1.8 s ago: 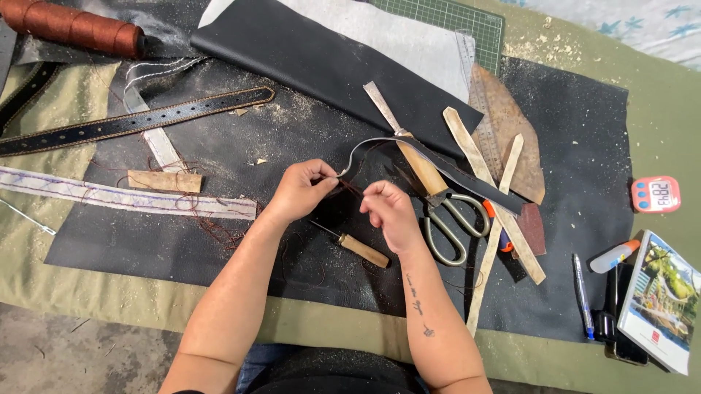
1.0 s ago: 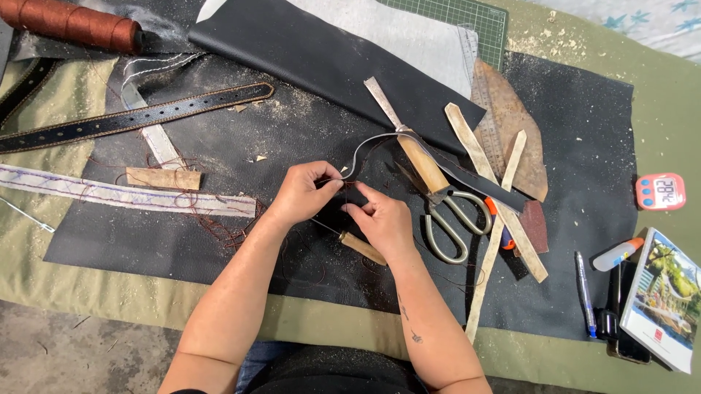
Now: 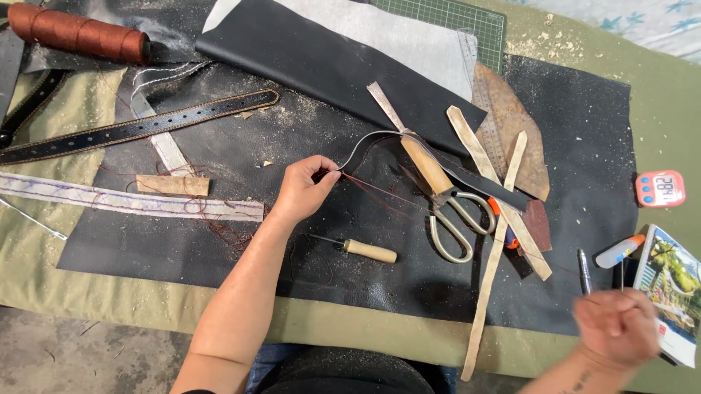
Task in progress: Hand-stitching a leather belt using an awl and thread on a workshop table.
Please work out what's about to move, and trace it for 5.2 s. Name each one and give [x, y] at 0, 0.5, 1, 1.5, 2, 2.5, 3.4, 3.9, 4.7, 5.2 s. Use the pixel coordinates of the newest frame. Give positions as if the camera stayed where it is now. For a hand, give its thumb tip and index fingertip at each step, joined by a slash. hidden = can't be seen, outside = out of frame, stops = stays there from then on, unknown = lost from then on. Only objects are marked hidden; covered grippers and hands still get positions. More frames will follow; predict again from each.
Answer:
black leather strap being stitched: [403, 134] [408, 135] [425, 170] [408, 164] [413, 163] [419, 161] [415, 164] [426, 176] [397, 223] [388, 231]
reddish-brown stitching thread: [422, 208] [465, 223] [381, 241] [418, 248] [420, 246] [392, 247] [367, 226] [413, 268] [415, 257] [408, 265]
left hand: [336, 172]/[337, 176] [335, 171]/[335, 178] [370, 236]/[375, 236] [309, 206]/[312, 201] [396, 249]/[396, 244] [374, 234]/[378, 235] [299, 210]/[303, 198] [394, 260]/[405, 250] [385, 245]/[380, 250] [353, 242]/[359, 238]
right hand: [612, 310]/[607, 322] [632, 290]/[632, 282] [382, 245]/[381, 219] [433, 246]/[432, 236] [435, 252]/[433, 244] [398, 261]/[405, 269] [403, 256]/[408, 264] [418, 275]/[416, 270] [448, 261]/[442, 262] [448, 268]/[444, 269]

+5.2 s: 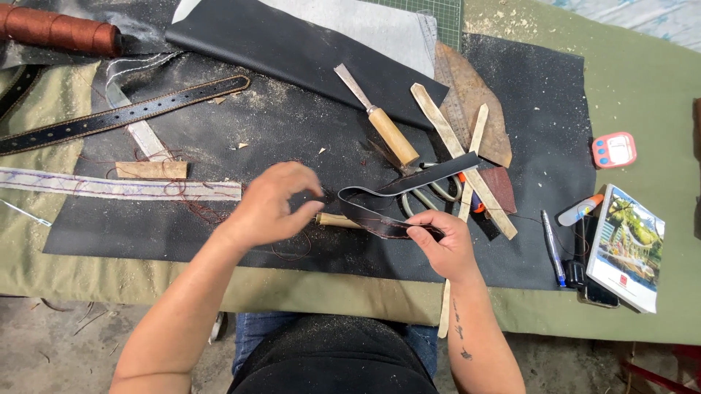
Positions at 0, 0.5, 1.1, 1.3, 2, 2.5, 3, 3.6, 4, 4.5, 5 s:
black leather strap being stitched: [353, 193] [380, 215] [144, 144] [19, 166] [190, 220] hidden hidden [218, 233] [219, 233] [223, 230] [226, 230]
awl with wooden handle: [332, 220] [332, 220] [332, 220] [332, 220] [342, 224] [347, 219] [342, 229] [373, 226] [354, 227] [354, 220] [352, 213]
reddish-brown stitching thread: [367, 217] [388, 223] [374, 204] [321, 204] [292, 232] [292, 232] [292, 232] [292, 232] hidden hidden hidden
left hand: [317, 200]/[323, 196] [372, 224]/[372, 232] [176, 95]/[157, 97] [165, 84]/[148, 77] [289, 141]/[293, 144] unknown
right hand: [408, 222]/[406, 224] [405, 223]/[402, 224] [451, 210]/[449, 208] [442, 215]/[440, 213] [357, 237]/[361, 227] [356, 237]/[363, 230] [353, 236]/[361, 223] [374, 231]/[380, 227] [360, 237]/[364, 223] [363, 234]/[365, 222] [361, 224]/[360, 218]

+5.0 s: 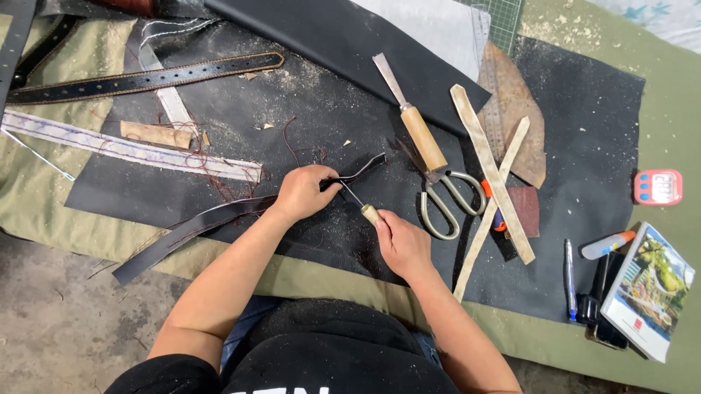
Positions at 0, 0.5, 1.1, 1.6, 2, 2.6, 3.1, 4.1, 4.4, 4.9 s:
awl with wooden handle: [369, 212] [369, 213] [369, 210] [367, 208] [366, 207] [366, 207] [358, 205] [352, 208] [343, 205] [343, 206]
left hand: [337, 183]/[337, 175] [334, 181]/[337, 177] [334, 179]/[337, 172] [334, 178]/[336, 171] [333, 177]/[337, 171] [333, 177]/[337, 171] [332, 176]/[336, 173] [330, 174]/[330, 185] [323, 170]/[325, 180] [323, 173]/[323, 184]
right hand: [376, 222]/[375, 215] [370, 225]/[379, 217] [372, 222]/[376, 212] [370, 220]/[373, 210] [369, 218]/[373, 211] [369, 219]/[374, 210] [363, 220]/[358, 193] [357, 225]/[351, 198] [347, 220]/[342, 195] [349, 212]/[345, 195]

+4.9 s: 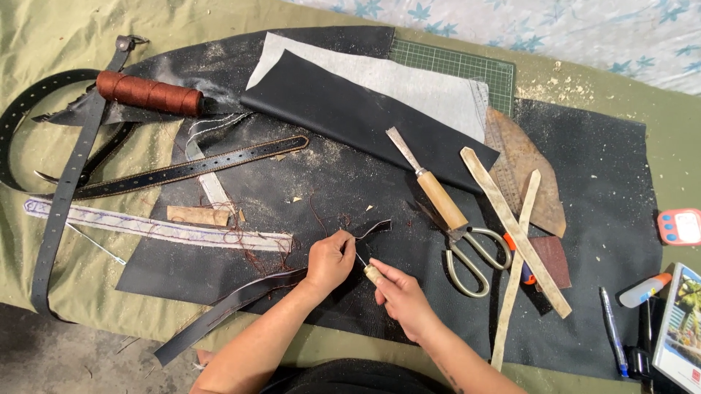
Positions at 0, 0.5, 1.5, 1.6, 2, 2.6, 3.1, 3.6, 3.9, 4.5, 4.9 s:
awl with wooden handle: [371, 273] [368, 272] [369, 275] [370, 274] [367, 274] [377, 273] [384, 278] stops
left hand: [349, 240]/[349, 251] [349, 241]/[348, 252] [350, 241]/[347, 253] [348, 241]/[347, 253] [350, 242]/[351, 247] [359, 243]/[361, 233] [352, 243]/[366, 229] [352, 237]/[358, 239] [353, 238]/[359, 239] [350, 240]/[355, 242] [357, 243]/[361, 235]
right hand: [378, 279]/[371, 260] [373, 287]/[366, 263] [369, 278]/[367, 260] [374, 276]/[366, 262] [369, 284]/[364, 260] [383, 286]/[380, 261] [388, 289]/[385, 269] stops

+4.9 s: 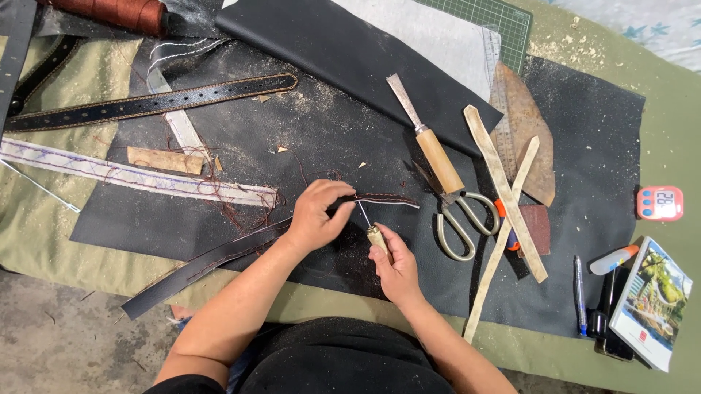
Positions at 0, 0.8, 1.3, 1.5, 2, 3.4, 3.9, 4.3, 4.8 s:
awl with wooden handle: [375, 235] [373, 235] [373, 235] [373, 236] [368, 234] [376, 244] [377, 248] [378, 250] [380, 253]
reddish-brown stitching thread: [349, 193] [351, 195] [353, 196] [351, 197] [343, 195] [351, 206] [353, 208] stops
left hand: [350, 201]/[355, 193] [348, 202]/[353, 195] [346, 201]/[354, 199] [346, 200]/[352, 198] [339, 194]/[344, 199] [345, 203]/[351, 206] stops
right hand: [375, 247]/[376, 226] [370, 248]/[374, 225] [369, 249]/[374, 225] [370, 247]/[375, 223] [368, 246]/[370, 219] [376, 262]/[378, 231] [386, 259]/[374, 241] [376, 264]/[377, 235] [383, 268]/[383, 240]

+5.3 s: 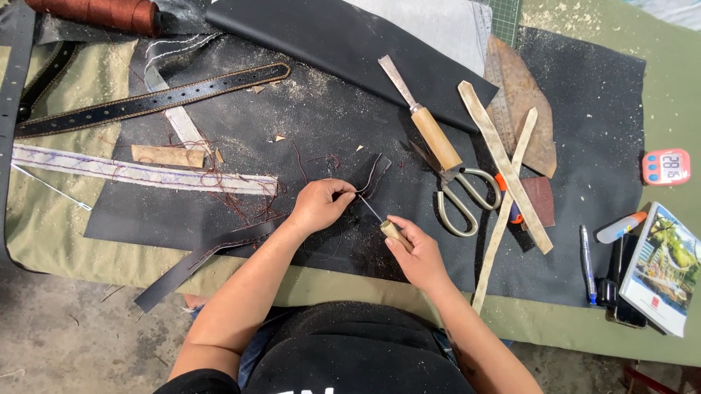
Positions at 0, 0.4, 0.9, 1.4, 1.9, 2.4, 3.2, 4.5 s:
right hand: [389, 239]/[389, 217] [387, 234]/[383, 216] [379, 227]/[377, 214] [388, 223]/[382, 214] [395, 227]/[396, 214] [392, 228]/[391, 213] stops

